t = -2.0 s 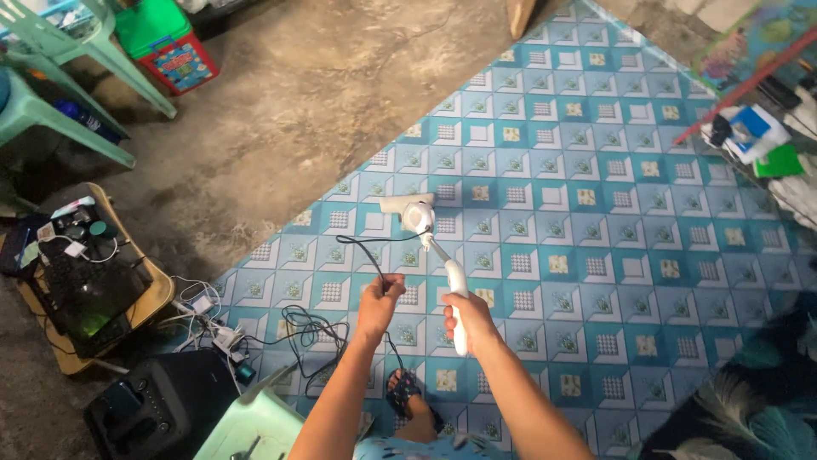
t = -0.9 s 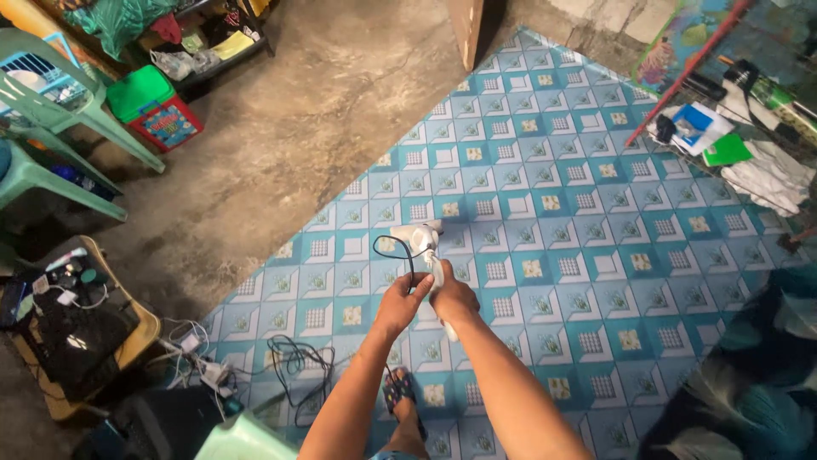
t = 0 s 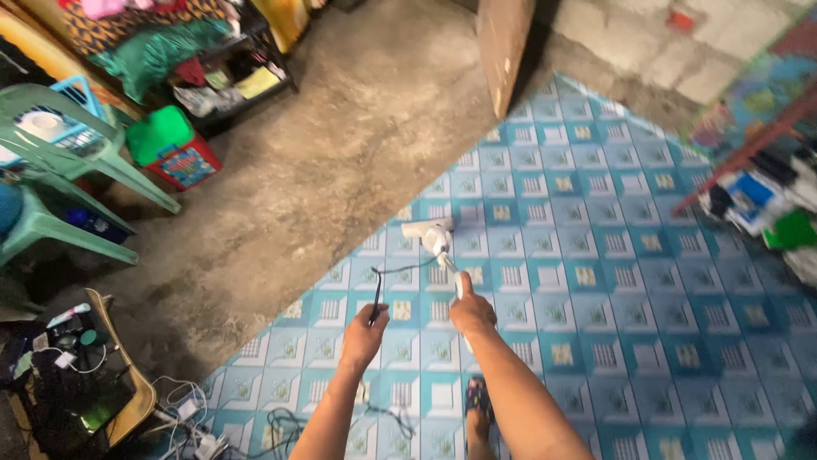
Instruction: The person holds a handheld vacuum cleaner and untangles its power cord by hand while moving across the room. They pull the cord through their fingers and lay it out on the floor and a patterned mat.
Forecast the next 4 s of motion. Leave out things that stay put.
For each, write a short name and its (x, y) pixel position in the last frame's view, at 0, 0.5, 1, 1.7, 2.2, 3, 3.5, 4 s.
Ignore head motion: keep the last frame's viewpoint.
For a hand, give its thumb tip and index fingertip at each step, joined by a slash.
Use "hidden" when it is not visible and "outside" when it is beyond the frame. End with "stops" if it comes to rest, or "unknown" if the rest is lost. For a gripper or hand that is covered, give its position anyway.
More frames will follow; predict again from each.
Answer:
white stick vacuum cleaner: (439, 247) (440, 195) (441, 243) (469, 372) (479, 301) (484, 241) (519, 331) (517, 345)
black power cord: (378, 295) (396, 277) (392, 300) (409, 361) (437, 326) (451, 311) (482, 341) (489, 360)
left hand: (386, 314)/(384, 305) (388, 304)/(384, 298) (391, 321)/(388, 314) (411, 388)/(411, 374) (444, 352)/(442, 342) (453, 326)/(448, 344) (494, 368)/(486, 361) (501, 395)/(489, 378)
right hand: (456, 299)/(466, 270) (475, 249)/(478, 220) (488, 308)/(494, 275) (489, 396)/(492, 400) (472, 343)/(474, 345) (530, 318)/(534, 322) (550, 403)/(547, 412) (508, 379)/(506, 383)

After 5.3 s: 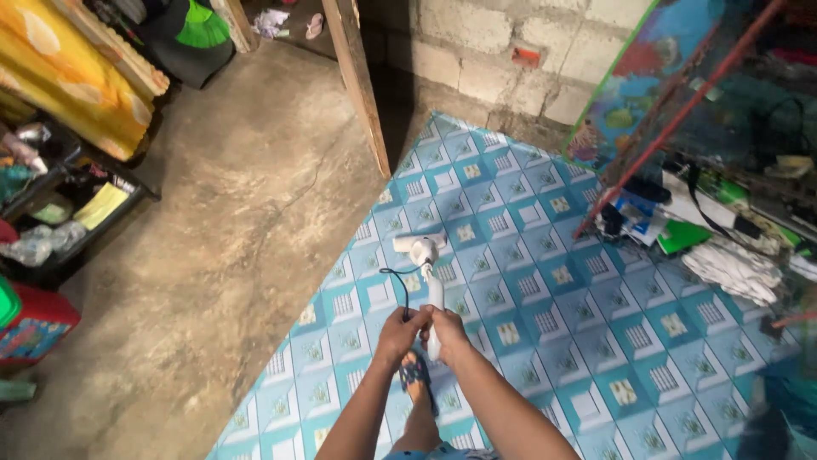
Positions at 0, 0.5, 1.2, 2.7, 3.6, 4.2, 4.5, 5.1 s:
white stick vacuum cleaner: (426, 262) (406, 184) (420, 114) (473, 209) (606, 319) (569, 255) (549, 205) (551, 199)
black power cord: (406, 298) (374, 201) (387, 148) (440, 275) (588, 351) (542, 296) (516, 271) (514, 292)
left hand: (429, 308)/(422, 321) (389, 207)/(385, 222) (404, 155)/(400, 168) (453, 289)/(448, 290) (608, 372)/(597, 362) (563, 313)/(555, 309) (526, 289)/(520, 291) (520, 309)/(514, 318)
right hand: (429, 306)/(424, 312) (395, 216)/(390, 224) (420, 139)/(423, 148) (506, 257)/(511, 262) (651, 371)/(649, 379) (571, 300)/(568, 307) (557, 245)/(558, 253) (573, 265)/(575, 274)

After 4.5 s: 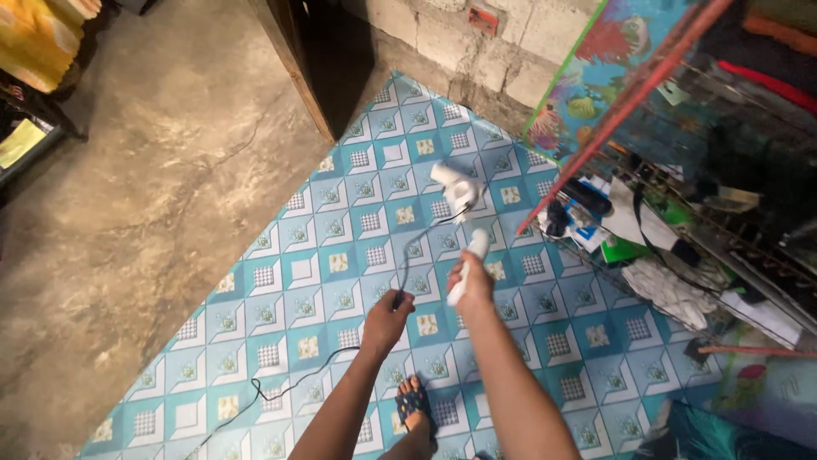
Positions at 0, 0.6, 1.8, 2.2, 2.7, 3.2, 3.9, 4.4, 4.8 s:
white stick vacuum cleaner: (462, 204) (467, 198) (509, 354) (488, 303) (485, 315) outside outside outside (536, 431)
black power cord: (405, 277) (400, 300) (406, 429) (381, 402) (363, 407) outside outside outside outside
left hand: (408, 300)/(407, 300) (399, 321)/(396, 329) (414, 454)/(409, 449) (370, 425)/(366, 419) (357, 432)/(356, 437) outside outside outside outside
right hand: (463, 251)/(464, 260) (477, 276)/(479, 285) (497, 400)/(496, 412) (486, 372)/(486, 381) (465, 402)/(466, 414) outside outside outside outside

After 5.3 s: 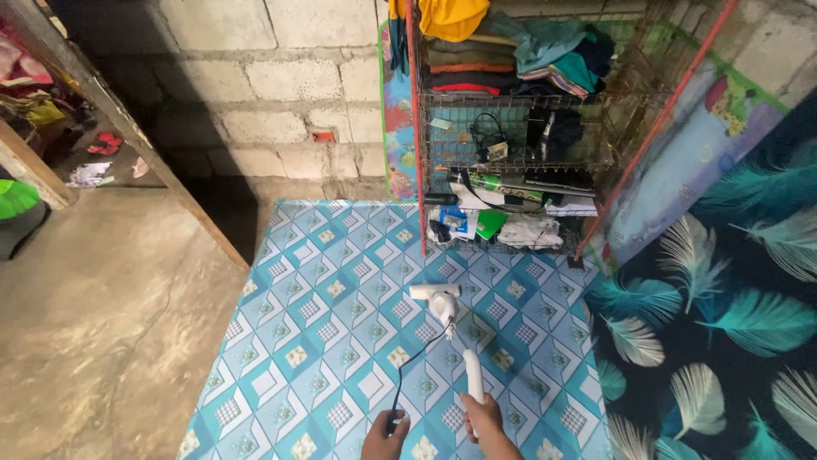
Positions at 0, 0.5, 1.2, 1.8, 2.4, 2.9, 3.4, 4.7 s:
white stick vacuum cleaner: (446, 314) (468, 440) outside (457, 356) (456, 331) outside outside (530, 344)
black power cord: (397, 395) outside outside (397, 411) (394, 402) outside outside (466, 365)
left hand: (407, 419)/(401, 414) outside outside (408, 441)/(402, 433) (392, 427)/(395, 423) outside outside (466, 386)/(462, 366)
right hand: (462, 395)/(469, 401) outside outside (465, 405)/(470, 409) (478, 422)/(482, 427) outside outside (551, 384)/(550, 348)

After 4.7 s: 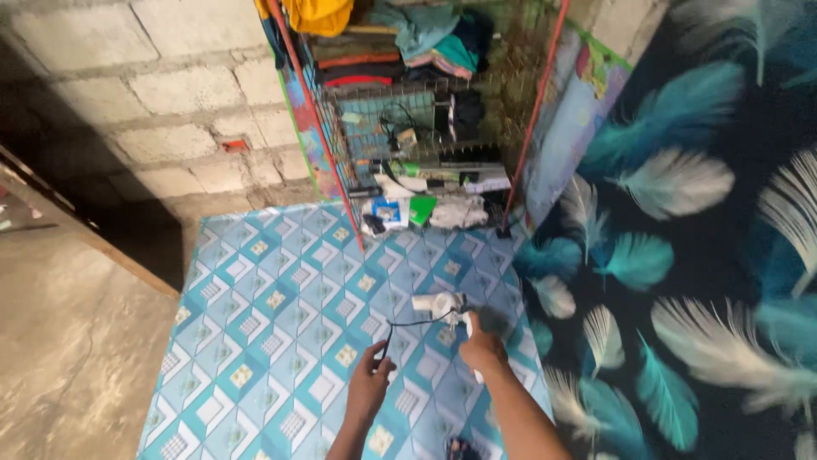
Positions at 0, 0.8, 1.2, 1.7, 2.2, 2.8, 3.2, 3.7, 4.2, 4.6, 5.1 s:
white stick vacuum cleaner: (451, 310) (444, 230) (443, 243) (453, 295) (449, 425) (463, 397) (487, 296) (481, 262) (486, 346) outside outside
black power cord: (388, 340) (406, 304) (408, 307) (393, 335) (384, 412) (403, 395) (434, 343) (441, 357) (434, 417) outside outside
left hand: (389, 359)/(385, 341) (403, 320)/(398, 311) (407, 324)/(405, 315) (396, 357)/(389, 342) (409, 442)/(405, 416) (434, 422)/(405, 384) (444, 362)/(426, 345) (439, 373)/(433, 382) (422, 429)/(418, 448) outside outside
right hand: (471, 343)/(469, 311) (475, 282)/(472, 253) (477, 298)/(476, 269) (484, 350)/(484, 310) (471, 459)/(484, 409) (448, 425)/(467, 395) (509, 363)/(514, 330) (504, 336)/(512, 307) (492, 397)/(494, 398) outside outside

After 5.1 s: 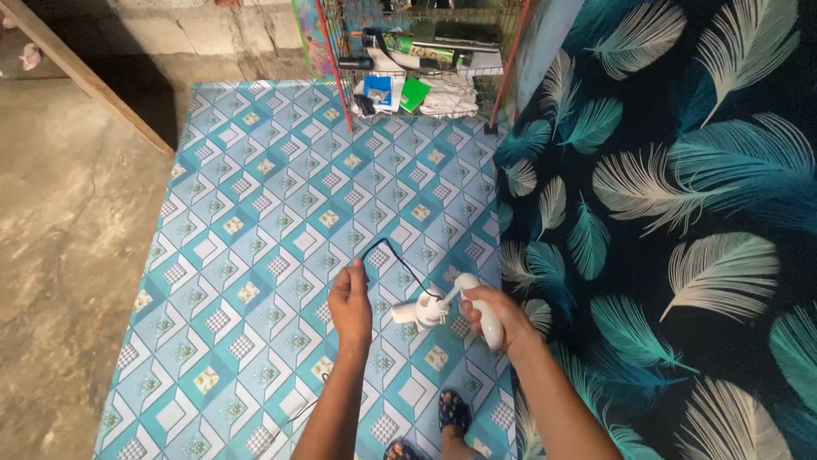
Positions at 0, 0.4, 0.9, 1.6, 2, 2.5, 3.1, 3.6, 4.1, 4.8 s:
white stick vacuum cleaner: (435, 309) (426, 234) (406, 163) (400, 244) (394, 340) (398, 301) (393, 174) (390, 175) (446, 258) (497, 324)
black power cord: (371, 248) (370, 217) (379, 218) (343, 302) (348, 350) (354, 331) (376, 255) (374, 268) (389, 317) (415, 350)
left hand: (355, 264)/(367, 285) (370, 229)/(381, 248) (382, 235)/(380, 244) (343, 322)/(344, 320) (357, 375)/(361, 374) (374, 353)/(375, 350) (381, 280)/(381, 281) (372, 295)/(374, 297) (385, 345)/(389, 339) (416, 376)/(420, 374)
right hand: (469, 292)/(465, 293) (457, 272)/(457, 267) (433, 227)/(434, 229) (405, 300)/(406, 290) (392, 362)/(397, 359) (394, 347)/(398, 339) (410, 235)/(412, 235) (425, 246)/(428, 251) (485, 315)/(489, 325) (513, 339)/(516, 347)

